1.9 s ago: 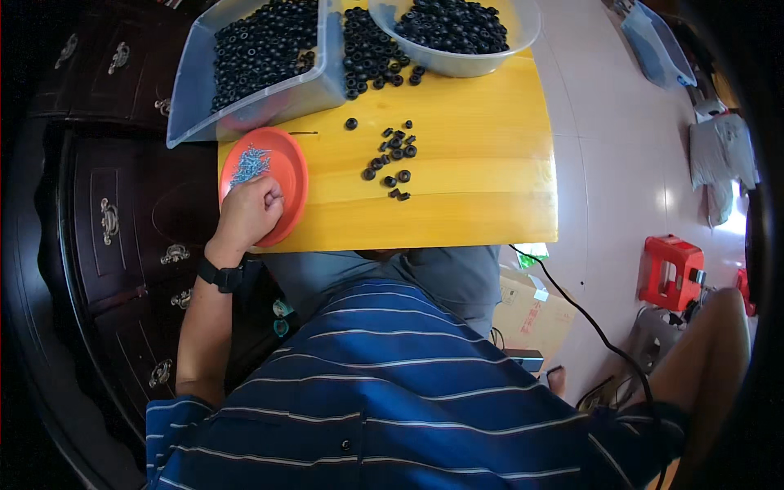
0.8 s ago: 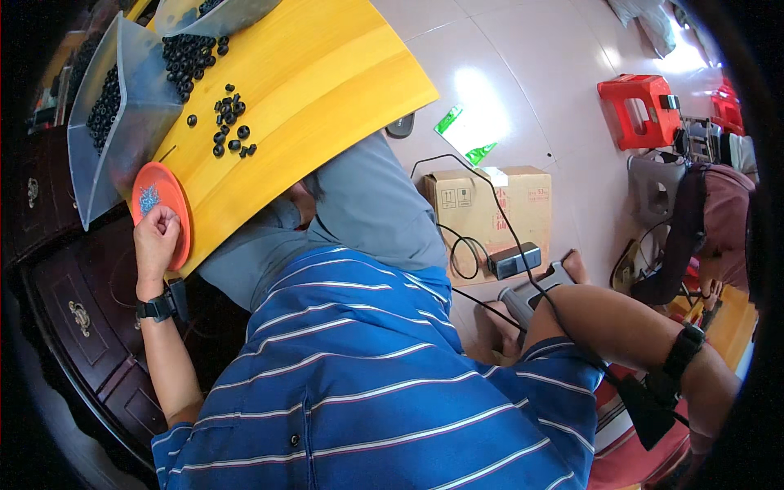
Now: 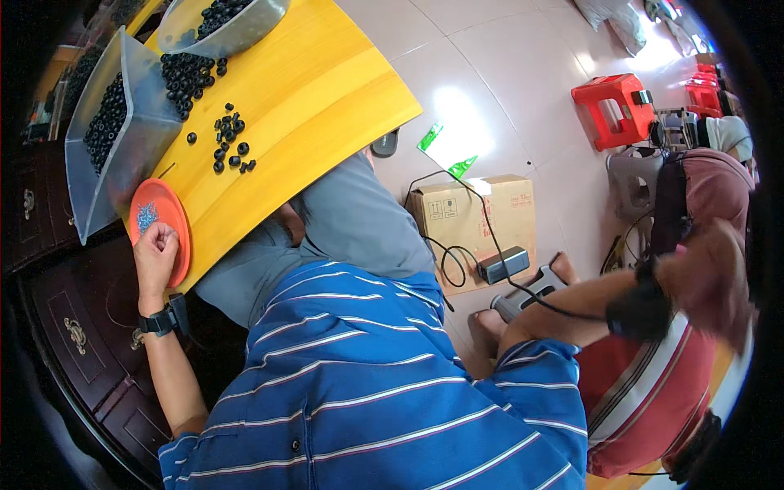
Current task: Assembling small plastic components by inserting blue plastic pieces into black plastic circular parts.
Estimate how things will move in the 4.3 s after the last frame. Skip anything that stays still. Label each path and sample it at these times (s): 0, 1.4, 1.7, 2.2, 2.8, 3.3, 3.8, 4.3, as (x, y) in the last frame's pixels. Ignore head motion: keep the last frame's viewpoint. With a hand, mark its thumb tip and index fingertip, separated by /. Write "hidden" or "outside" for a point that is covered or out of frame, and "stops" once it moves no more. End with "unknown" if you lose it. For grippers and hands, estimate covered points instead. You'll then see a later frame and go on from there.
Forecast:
black electronic box with cables: hidden (437, 251) (478, 223) (484, 226) (478, 229) (487, 226) (472, 217) (472, 217)
left hand: (171, 233)/(169, 237) (176, 230)/(174, 235) (175, 229)/(174, 235) (176, 229)/(175, 235) (176, 231)/(175, 235) (177, 232)/(176, 237) (164, 247)/(163, 250) (195, 269)/(189, 265)
right hand: (748, 256)/(737, 282) (457, 245)/(456, 248) (512, 224)/(510, 232) (512, 224)/(514, 223) (494, 241)/(484, 208) (501, 241)/(494, 208) (508, 183)/(508, 162) (277, 143)/(273, 132)

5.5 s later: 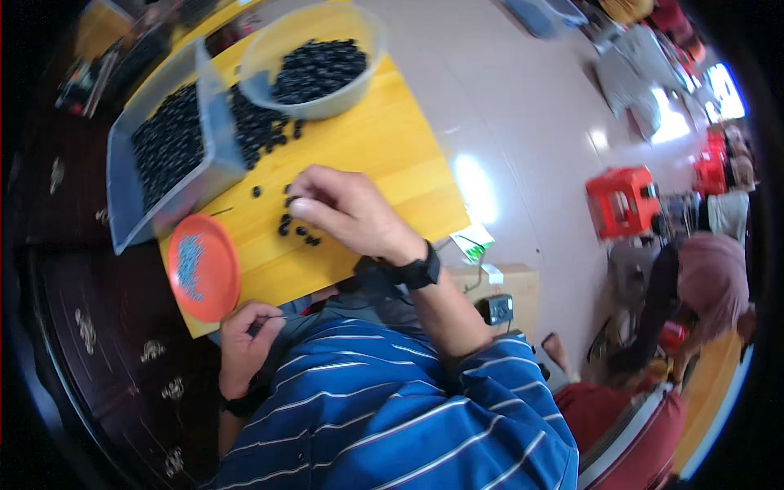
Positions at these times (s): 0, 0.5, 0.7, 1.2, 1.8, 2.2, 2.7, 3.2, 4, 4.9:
black plastic ring: hidden (340, 237) (339, 239) (329, 236) (318, 240) (339, 243) (354, 208) (355, 206) (345, 218) (340, 232)
small blue pin: hidden (295, 285) (300, 268) (314, 247) hidden hidden hidden hidden hidden hidden
small black plastic insert: (309, 240) (309, 240) (309, 240) (309, 240) (309, 240) (309, 240) (309, 240) (310, 241) (293, 245) (321, 233)
left hand: (278, 321)/(276, 317) (288, 288)/(285, 286) (297, 277)/(292, 271) (307, 255)/(306, 245) (310, 251)/(303, 247) (325, 266)/(312, 251) (302, 242)/(298, 222) (314, 248)/(312, 238) (301, 250)/(297, 236) (323, 240)/(321, 226)
right hand: (296, 207)/(300, 201) (342, 245)/(338, 227) (343, 243)/(340, 227) (339, 232)/(325, 227) (328, 234)/(319, 231) (346, 235)/(335, 232) (364, 203)/(346, 202) (367, 201)/(350, 197) (358, 211)/(340, 208) (348, 223)/(333, 221)

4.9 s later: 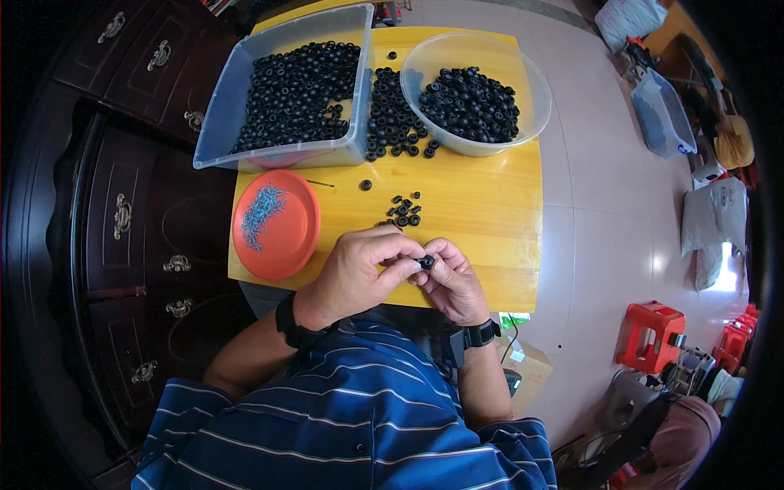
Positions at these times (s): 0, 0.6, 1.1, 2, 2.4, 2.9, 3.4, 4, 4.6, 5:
black plastic ring: (428, 262) (425, 269) (413, 270) (415, 267) (412, 275) (407, 282) (394, 280) (398, 278) (404, 278) (414, 280)
left hand: (412, 265)/(418, 252) (412, 270)/(414, 262) (400, 273)/(402, 267) (402, 277)/(402, 269) (404, 286)/(412, 267) (398, 298)/(414, 275) (399, 296)/(398, 273) (401, 293)/(403, 269) (406, 287)/(412, 268) (415, 292)/(422, 270)
right hand: (440, 260)/(426, 249) (434, 270)/(427, 259) (419, 273)/(419, 260) (423, 270)/(418, 258) (421, 272)/(415, 258) (413, 282)/(416, 264) (400, 273)/(406, 269) (406, 274)/(411, 272) (408, 274)/(418, 269) (427, 272)/(430, 269)

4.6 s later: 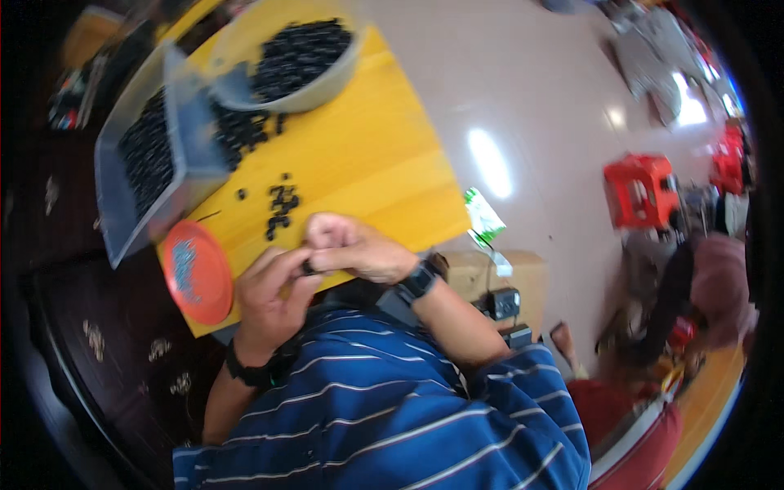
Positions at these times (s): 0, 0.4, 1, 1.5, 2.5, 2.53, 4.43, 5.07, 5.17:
left hand: (313, 274)/(309, 253) (326, 274)/(319, 250) (316, 270)/(304, 258) (292, 268)/(288, 260) (298, 283)/(288, 276) (299, 283)/(288, 276) (309, 273)/(301, 265) stops
right hand: (310, 260)/(321, 249) (325, 249)/(333, 243) (322, 247)/(315, 242) (313, 263)/(300, 252) (312, 258)/(307, 256) (312, 258)/(307, 256) (301, 254)/(303, 245) (309, 245)/(313, 235) (310, 247)/(313, 237)

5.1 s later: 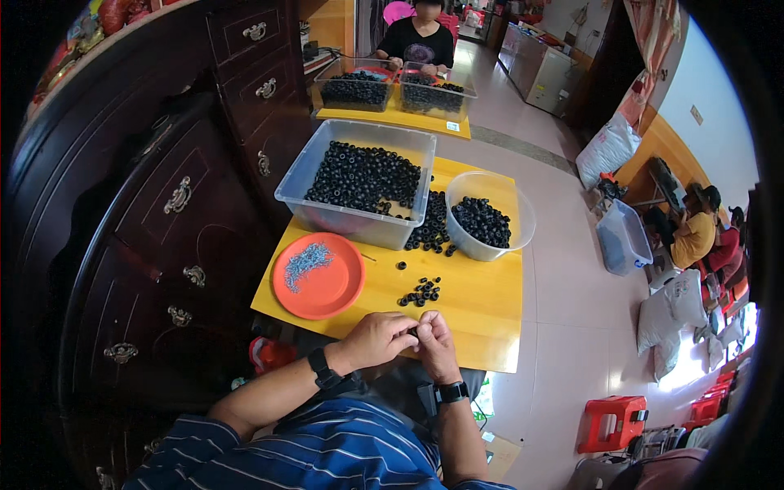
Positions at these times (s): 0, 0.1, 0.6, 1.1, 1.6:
left hand: (415, 340)/(412, 333) (415, 340)/(411, 334) (418, 341)/(414, 331) (408, 330)/(412, 323) (396, 327)/(394, 322)
right hand: (420, 324)/(422, 322) (420, 325)/(421, 322) (424, 323)/(424, 322) (421, 325)/(410, 318) (412, 327)/(406, 314)

